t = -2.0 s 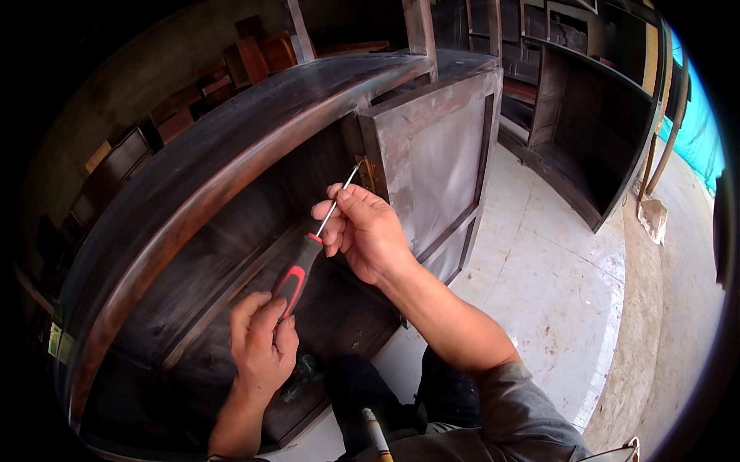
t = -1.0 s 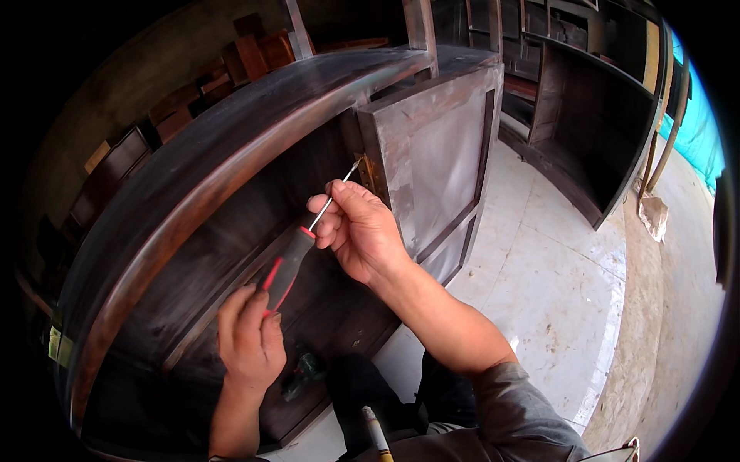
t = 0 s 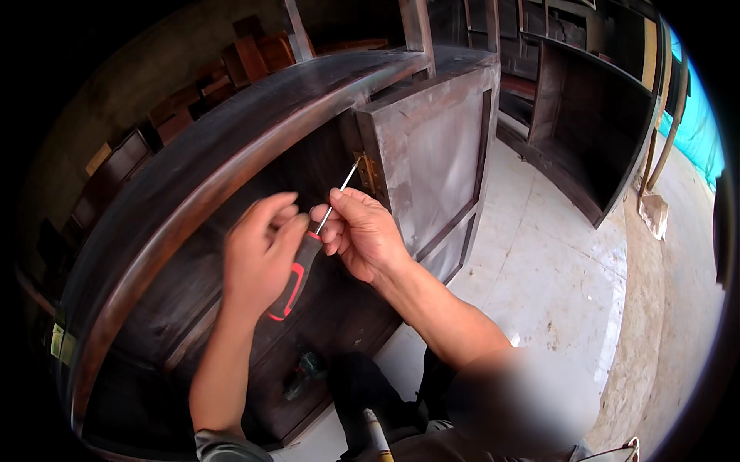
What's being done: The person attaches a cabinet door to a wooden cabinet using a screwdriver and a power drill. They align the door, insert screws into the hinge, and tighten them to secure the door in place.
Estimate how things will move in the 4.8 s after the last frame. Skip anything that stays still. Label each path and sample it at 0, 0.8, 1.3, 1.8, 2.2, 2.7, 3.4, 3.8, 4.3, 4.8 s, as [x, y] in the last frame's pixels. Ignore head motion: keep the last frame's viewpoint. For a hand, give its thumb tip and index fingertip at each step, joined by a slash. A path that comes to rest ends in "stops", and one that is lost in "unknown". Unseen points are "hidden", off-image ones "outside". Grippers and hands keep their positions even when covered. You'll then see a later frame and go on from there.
red and black screwdriver: [311, 245] [323, 273] [368, 282] [401, 335] [397, 339] [341, 298] [334, 257] [319, 250] [312, 249] [305, 243]
small brass screw: [360, 159] [335, 192] [323, 209] hidden hidden hidden hidden hidden hidden hidden
left hand: [293, 221]/[290, 199] [348, 159]/[345, 170] [324, 213]/[324, 219] [339, 352]/[337, 353] [342, 346]/[337, 348] [324, 339]/[333, 325] [323, 299]/[317, 281] [286, 288]/[292, 271] [286, 287]/[284, 265] [287, 281]/[278, 253]
right hand: [337, 189]/[332, 203] [327, 227]/[330, 239] [372, 244]/[368, 255] [414, 300]/[410, 314] [410, 309]/[404, 320] [354, 255]/[347, 264] [356, 206]/[347, 216] [356, 200]/[343, 210] [351, 203]/[337, 214] [347, 200]/[332, 208]

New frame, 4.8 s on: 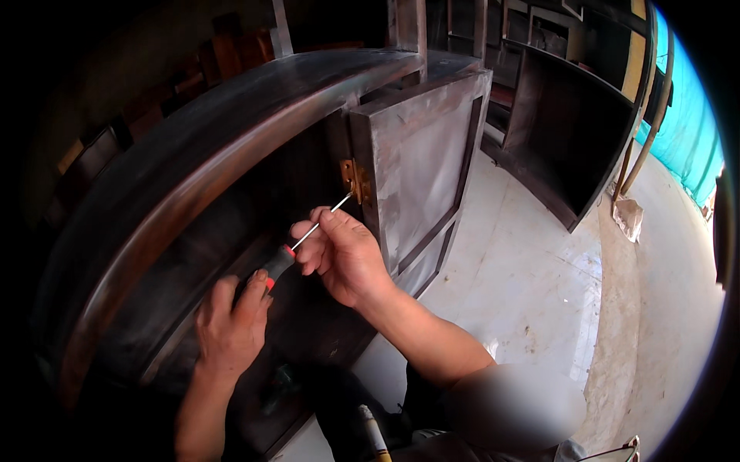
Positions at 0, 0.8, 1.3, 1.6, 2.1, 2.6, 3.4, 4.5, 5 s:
red and black screwdriver: [284, 256] [281, 254] [286, 253] [287, 259] [289, 251] [292, 256] [294, 253] [226, 355] [311, 295]
dark wooden cabinet door: [423, 185] [423, 185] [423, 185] [423, 185] [423, 185] [423, 185] [423, 185] [423, 201] [441, 209]
left hand: [266, 298]/[255, 267] [254, 294]/[258, 261] [261, 295]/[252, 256] [258, 300]/[252, 263] [272, 293]/[268, 255] [270, 298]/[271, 257] [281, 274]/[289, 255] [235, 383]/[214, 367] [311, 327]/[305, 310]
right hand: [331, 208]/[315, 218] [326, 208]/[312, 216] [336, 206]/[321, 213] [331, 206]/[316, 216] [337, 202]/[321, 212] [336, 204]/[319, 219] [340, 200]/[319, 219] [432, 90]/[434, 75] [442, 111]/[458, 85]

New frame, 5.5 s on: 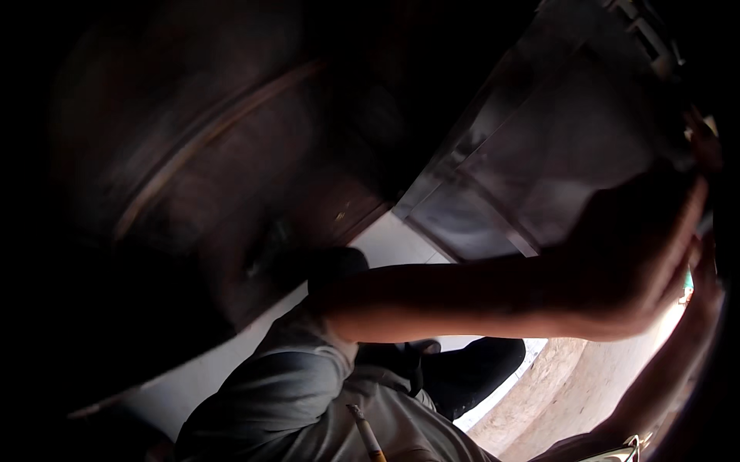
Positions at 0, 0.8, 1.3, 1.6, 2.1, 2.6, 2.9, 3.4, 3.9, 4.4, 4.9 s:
red and black screwdriver: [591, 91] hidden [545, 141] [521, 134] [491, 116] [485, 115] [490, 123] [484, 115] [482, 111] [485, 114] [475, 143]
dark wooden cabinet door: [549, 162] [580, 231] [454, 176] [417, 130] [422, 115] [425, 137] [437, 143] [384, 125] [384, 114] [374, 111] [322, 113]
left hand: [684, 240]/[696, 186] [589, 380]/[630, 351] [403, 330]/[347, 242] [205, 219]/[164, 107] unknown
right hand: [699, 151]/[683, 124] [676, 79]/[663, 81] [548, 112]/[535, 108] [518, 107]/[504, 104] [485, 97]/[468, 92] [469, 97]/[462, 104] [482, 93]/[470, 103] [472, 94]/[464, 99] [471, 95]/[462, 92] [472, 101]/[467, 95] [476, 118]/[456, 123]

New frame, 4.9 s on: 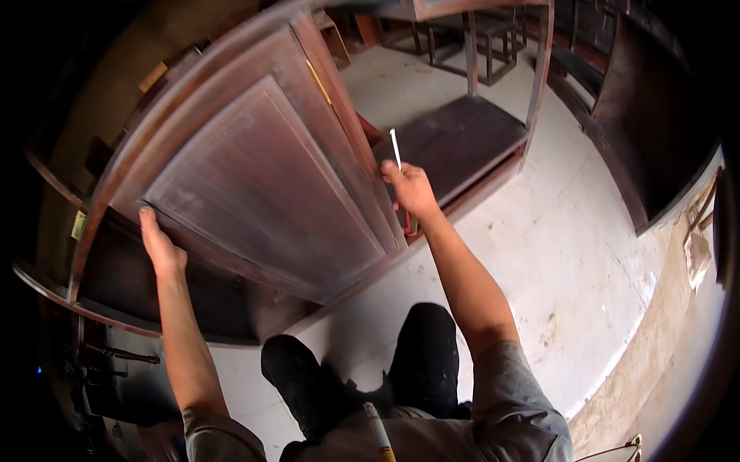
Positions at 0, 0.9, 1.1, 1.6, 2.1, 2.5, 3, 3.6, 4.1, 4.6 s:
red and black screwdriver: [402, 185] [422, 291] [425, 291] [444, 288] [383, 127] [325, 87] [303, 16] [314, 13] [314, 9] [317, 4]
dark wooden cabinet door: [260, 191] [262, 204] [263, 207] [263, 177] [262, 175] [255, 180] [258, 183] [218, 194] [212, 203] [225, 203]
left hand: [143, 206]/[156, 194] [135, 204]/[140, 191] [134, 207]/[142, 194] [152, 207]/[162, 199] [166, 204]/[172, 197] [167, 203]/[171, 190] [173, 203]/[178, 190] [132, 178]/[140, 189] [144, 183]/[150, 167] [176, 203]/[178, 186]
right hand: [389, 163]/[385, 171] [420, 271]/[415, 276] [426, 271]/[421, 275] [442, 271]/[439, 273] [367, 126]/[366, 105] [330, 90]/[317, 68] [284, 31]/[289, 1] [291, 35]/outside [294, 31]/outside [298, 14]/outside

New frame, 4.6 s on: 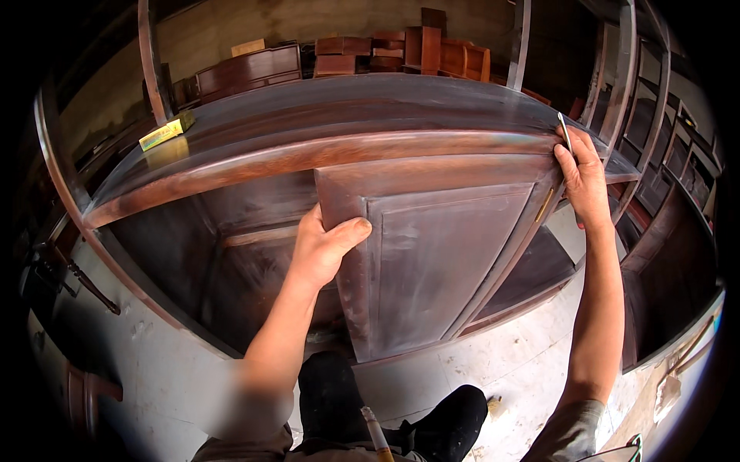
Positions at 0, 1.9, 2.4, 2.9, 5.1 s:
red and black screwdriver: [570, 150] [330, 73] [580, 166] [521, 251] [448, 389]
dark wooden cabinet door: [434, 260] [430, 264] [424, 257] [413, 249] [408, 244]
left hand: [366, 225]/[361, 203] [375, 281]/[356, 250] [349, 261]/[331, 220] [326, 211]/[314, 192] [298, 148]/[308, 133]
right hand: [557, 147]/[558, 128] outside/[271, 18] [596, 78]/[578, 119] [509, 242]/[517, 239] [460, 363]/[446, 371]

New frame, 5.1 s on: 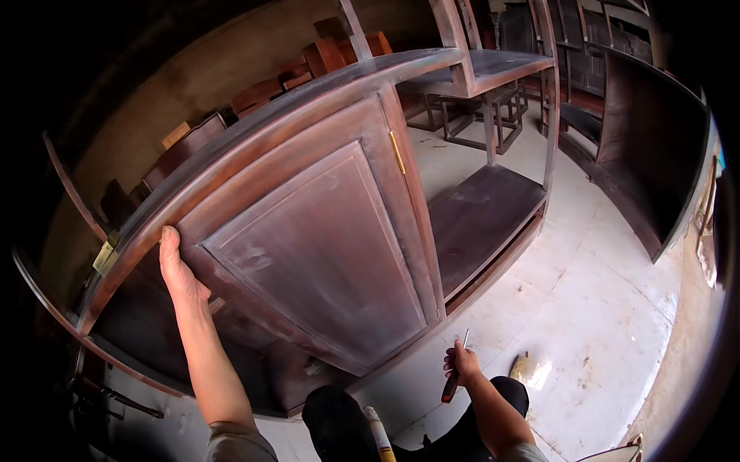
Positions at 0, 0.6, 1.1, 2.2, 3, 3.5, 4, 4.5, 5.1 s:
red and black screwdriver: [457, 370] [475, 374] [480, 379] [475, 383] [474, 384] [472, 382] [475, 382] [478, 383] [482, 382]
dark wooden cabinet door: [324, 254] [317, 265] [299, 255] [309, 271] [372, 251] [372, 251] [372, 251] [372, 251] [383, 256]
cigarette in a holder: hidden hidden hidden hidden hidden [470, 382] [455, 373] [240, 349] [257, 324]
left hand: [164, 228]/[178, 211] [158, 228]/[177, 211] [203, 281]/[208, 271] [333, 351]/[324, 347] [418, 423]/[430, 402] [485, 422]/[509, 394] [465, 423]/[469, 379] [244, 356]/[233, 343] [274, 315]/[267, 307]
right hand: [457, 339]/[447, 353] [478, 344]/[466, 358] [482, 349]/[468, 361] [470, 356]/[462, 370] [470, 357]/[460, 370] [471, 355]/[461, 367] [475, 354]/[464, 366] [478, 353]/[467, 365] [481, 353]/[471, 364]

